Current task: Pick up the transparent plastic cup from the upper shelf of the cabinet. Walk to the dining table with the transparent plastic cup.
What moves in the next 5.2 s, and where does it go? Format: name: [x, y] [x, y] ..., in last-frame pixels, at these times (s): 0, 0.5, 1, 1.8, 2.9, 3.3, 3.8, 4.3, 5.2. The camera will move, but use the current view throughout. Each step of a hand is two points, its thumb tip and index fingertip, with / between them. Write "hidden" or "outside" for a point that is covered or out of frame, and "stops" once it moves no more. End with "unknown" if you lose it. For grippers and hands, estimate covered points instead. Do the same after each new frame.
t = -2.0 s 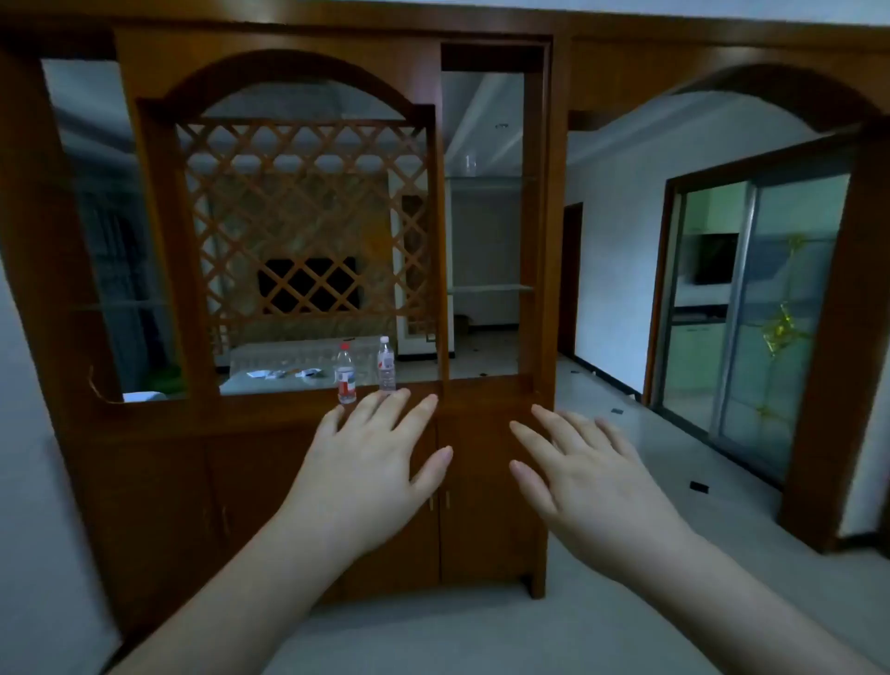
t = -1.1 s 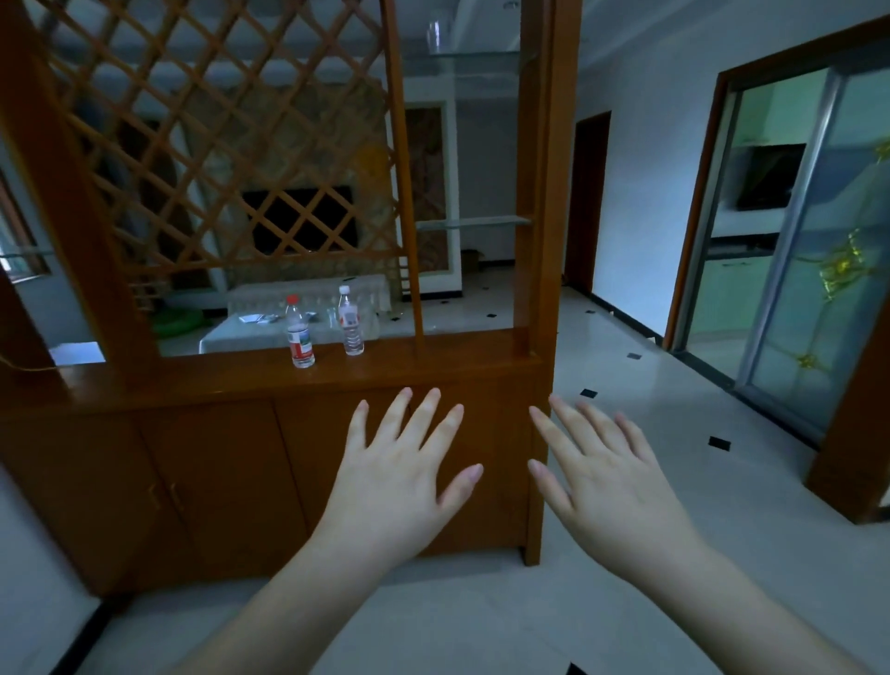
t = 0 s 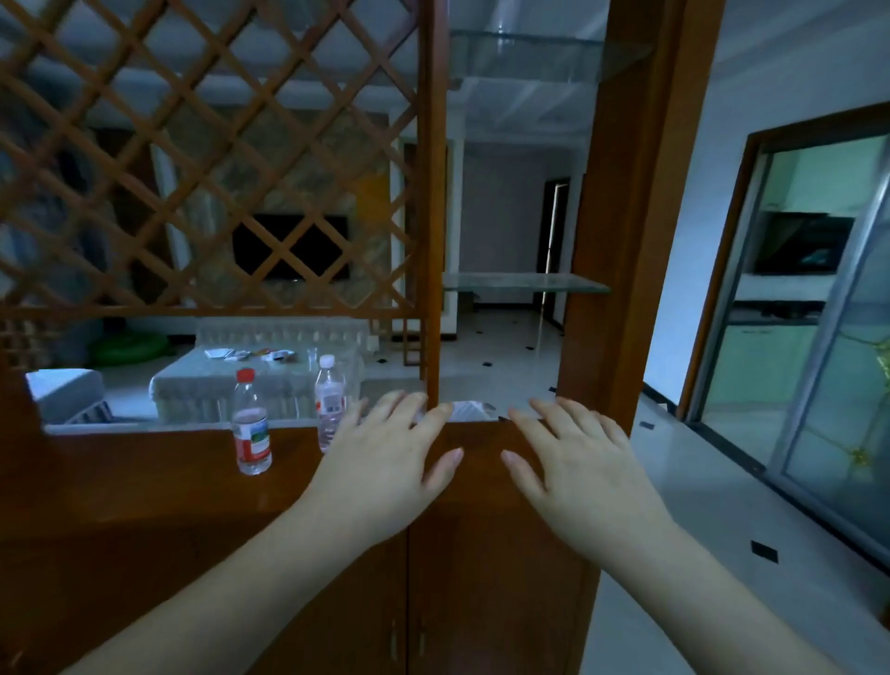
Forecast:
transparent plastic cup: [508, 6] [508, 6] [508, 6] [508, 6] outside [510, 6] [565, 123] [873, 179] hidden
left hand: [464, 441]/[455, 386] [527, 220]/[514, 199] [458, 95]/[455, 78] outside outside outside [573, 63]/[575, 61] outside unknown
right hand: [502, 450]/[511, 413] [535, 246]/[534, 219] [485, 119]/[492, 89] [537, 23]/outside outside [529, 36]/[517, 33] [570, 140]/[566, 132] outside/[875, 195] unknown

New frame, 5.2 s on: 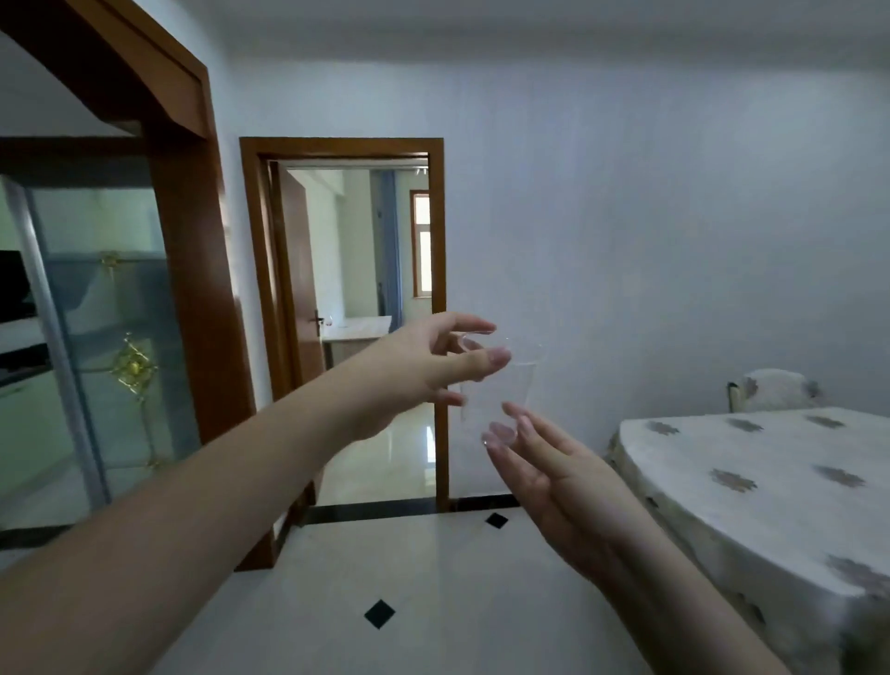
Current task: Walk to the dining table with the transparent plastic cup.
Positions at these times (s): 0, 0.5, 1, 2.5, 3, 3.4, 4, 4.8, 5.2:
transparent plastic cup: [496, 397] [549, 396] [690, 411] outside outside outside outside outside outside
left hand: [511, 346]/[501, 322] [550, 370]/[552, 353] [693, 389]/[694, 376] outside outside outside outside outside outside
right hand: [515, 422]/[498, 405] [559, 419]/[551, 408] [701, 434]/[692, 424] outside outside outside outside outside outside

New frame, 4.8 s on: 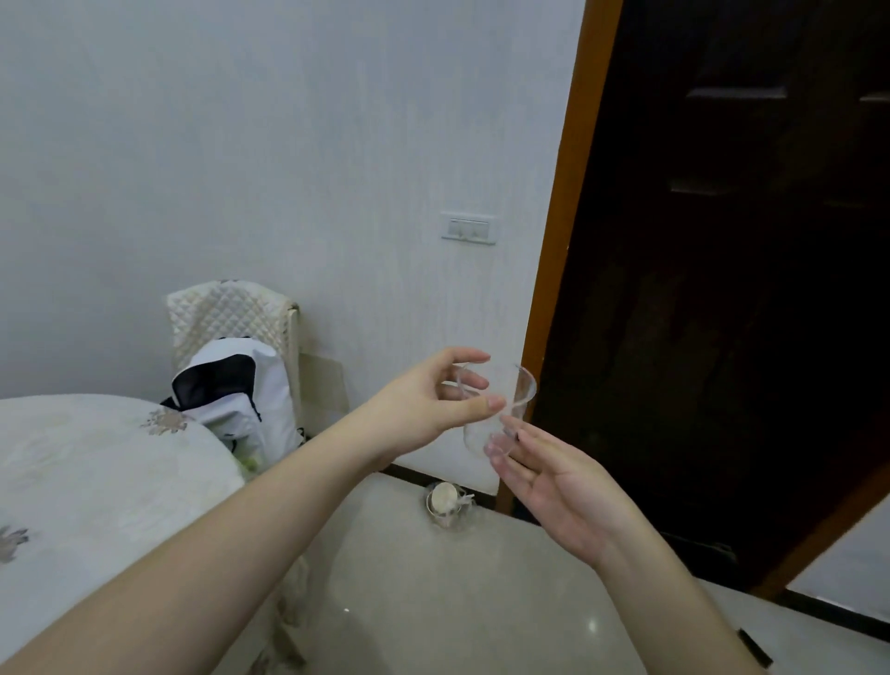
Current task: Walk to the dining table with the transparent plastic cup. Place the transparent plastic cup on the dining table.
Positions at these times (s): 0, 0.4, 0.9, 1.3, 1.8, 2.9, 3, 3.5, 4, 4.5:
transparent plastic cup: [494, 408] [397, 340] [342, 296] [324, 278] [236, 299] [121, 374] [120, 380] [103, 399] [105, 409] [106, 417]
left hand: [506, 402]/[493, 360] [400, 328]/[396, 305] [344, 288]/[336, 272] [329, 264]/[314, 256] [245, 279]/[217, 278] [132, 359]/[98, 361] [130, 366]/[96, 368] [118, 388]/[81, 390] [119, 398]/[84, 408] [116, 408]/[76, 424]
right hand: [515, 428]/[500, 418] [413, 347]/[403, 352] [353, 302]/[344, 306] [333, 284]/[321, 292] [246, 304]/[231, 316] [137, 378]/[132, 390] [136, 386]/[135, 399] [113, 401]/[104, 406] [129, 410]/[114, 418] [135, 408]/[129, 416]

